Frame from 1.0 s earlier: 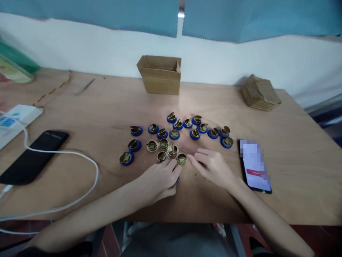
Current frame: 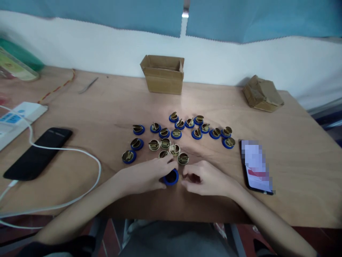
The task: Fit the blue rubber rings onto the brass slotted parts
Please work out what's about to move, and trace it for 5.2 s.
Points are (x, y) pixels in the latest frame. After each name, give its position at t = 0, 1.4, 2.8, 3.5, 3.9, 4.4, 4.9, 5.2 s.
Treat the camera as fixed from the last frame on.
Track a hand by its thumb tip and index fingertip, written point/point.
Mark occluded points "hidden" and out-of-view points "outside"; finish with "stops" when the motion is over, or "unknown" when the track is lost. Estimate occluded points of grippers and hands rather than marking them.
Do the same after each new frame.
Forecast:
right hand: (185, 181)/(190, 183) (177, 185)/(184, 180) (178, 184)/(183, 179) (179, 185)/(189, 185) (180, 184)/(188, 185) stops

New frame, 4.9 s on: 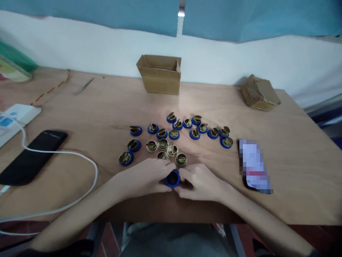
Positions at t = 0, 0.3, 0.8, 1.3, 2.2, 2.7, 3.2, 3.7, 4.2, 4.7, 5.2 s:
stack of blue rubber rings: (173, 178) (172, 179) (172, 179) (172, 179) (172, 177) (173, 178) (175, 179) (176, 178) (179, 174) (180, 171) (180, 170)
left hand: (172, 186)/(169, 180) (170, 185)/(168, 180) (170, 184)/(172, 175) (166, 182)/(169, 177) (166, 183)/(169, 177) (167, 183)/(170, 177) (171, 186)/(172, 176) (169, 183)/(173, 175) (179, 184)/(183, 163) (178, 176)/(182, 157) (171, 175)/(179, 159)
right hand: (177, 187)/(184, 185) (179, 186)/(185, 185) (179, 188)/(185, 186) (182, 187)/(186, 185) (182, 188)/(185, 185) (175, 178)/(178, 175) (174, 181)/(179, 179) (174, 179)/(182, 178) (176, 174)/(183, 175) (181, 179)/(181, 172) (184, 175)/(182, 161)

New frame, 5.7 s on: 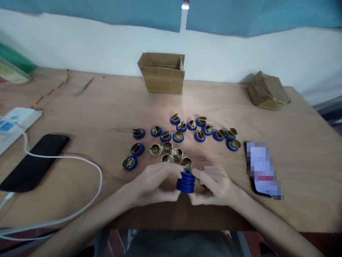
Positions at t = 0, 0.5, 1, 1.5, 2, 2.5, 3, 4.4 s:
stack of blue rubber rings: (186, 183) (186, 184) (186, 182) (186, 182) (186, 181) (185, 179) (185, 180) (186, 171)
left hand: (177, 187)/(183, 178) (179, 190)/(184, 179) (178, 188)/(184, 175) (178, 186)/(182, 179) (179, 185)/(171, 190) (177, 181)/(172, 186) (177, 182)/(170, 189) (178, 178)/(185, 169)
right hand: (190, 189)/(188, 169) (189, 190)/(187, 172) (188, 187)/(187, 169) (190, 186)/(187, 169) (191, 186)/(188, 170) (190, 184)/(187, 173) (190, 183)/(188, 174) (188, 181)/(188, 165)

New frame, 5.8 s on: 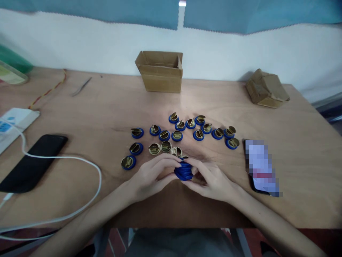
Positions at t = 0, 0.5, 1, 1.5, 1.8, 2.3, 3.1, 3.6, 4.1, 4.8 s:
stack of blue rubber rings: (184, 171) (184, 170) (184, 170) (185, 167) (185, 167) (184, 171) (183, 169) (180, 182) (178, 180) (176, 184)
left hand: (177, 175)/(180, 167) (178, 174)/(181, 167) (177, 174)/(183, 170) (177, 171)/(180, 164) (179, 172)/(179, 163) (180, 178)/(182, 170) (179, 177)/(178, 166) (179, 180)/(184, 174) (178, 178)/(189, 167) (183, 187)/(188, 173)
right hand: (185, 180)/(183, 160) (185, 179)/(183, 161) (185, 180)/(186, 167) (186, 179)/(189, 166) (186, 180)/(188, 165) (187, 182)/(186, 170) (187, 180)/(185, 160) (199, 163)/(195, 156) (193, 170)/(188, 165) (188, 181)/(183, 183)

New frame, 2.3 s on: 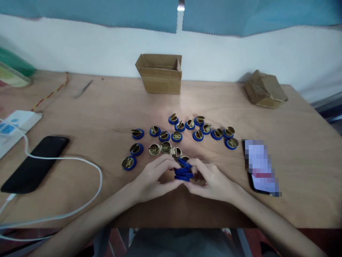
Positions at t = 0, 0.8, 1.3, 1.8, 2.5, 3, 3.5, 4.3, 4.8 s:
stack of blue rubber rings: (184, 171) (183, 169) (180, 182) (178, 180) (176, 184) (176, 188) (177, 190) (169, 185) (168, 183)
brass slotted part: (198, 135) (198, 135) (198, 135) (198, 135) (198, 135) (198, 135) (198, 135) (197, 135) (189, 155)
blue rubber ring: (198, 138) (198, 138) (198, 138) (198, 138) (198, 138) (198, 138) (198, 138) (196, 138) (188, 158)
left hand: (180, 178)/(181, 170) (179, 177)/(178, 166) (178, 180)/(184, 174) (178, 178)/(188, 167) (183, 186)/(187, 173) (182, 189)/(186, 180) (174, 192)/(189, 183) (181, 181)/(185, 179) (181, 176)/(180, 164)
right hand: (187, 182)/(186, 171) (187, 180)/(184, 161) (198, 164)/(194, 156) (192, 170)/(188, 165) (187, 181)/(183, 183) (192, 182)/(192, 186) (197, 165)/(195, 168) (199, 148)/(196, 137) (197, 160)/(190, 156)

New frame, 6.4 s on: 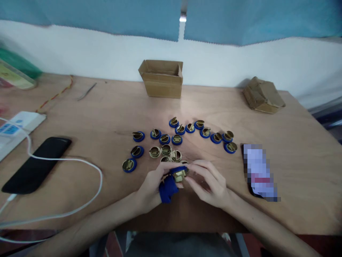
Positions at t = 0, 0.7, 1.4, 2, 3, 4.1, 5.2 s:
stack of blue rubber rings: (168, 189) (170, 193) (172, 193) (170, 187) (169, 185) (168, 184) (166, 182)
brass slotted part: (180, 174) (181, 181) (182, 184) (185, 172) (184, 170) (182, 166) (186, 160)
blue rubber ring: (178, 170) (179, 176) (182, 180) (185, 172) (184, 169) (181, 171) (169, 174)
left hand: (182, 187)/(182, 167) (182, 192)/(182, 174) (182, 194)/(180, 175) (176, 181)/(180, 169) (176, 178)/(176, 168) (175, 174)/(173, 167) (168, 171)/(172, 171)
right hand: (189, 177)/(187, 168) (188, 180)/(186, 172) (190, 179)/(186, 178) (189, 177)/(186, 174) (187, 179)/(188, 166) (191, 173)/(190, 172) (197, 169)/(193, 170)

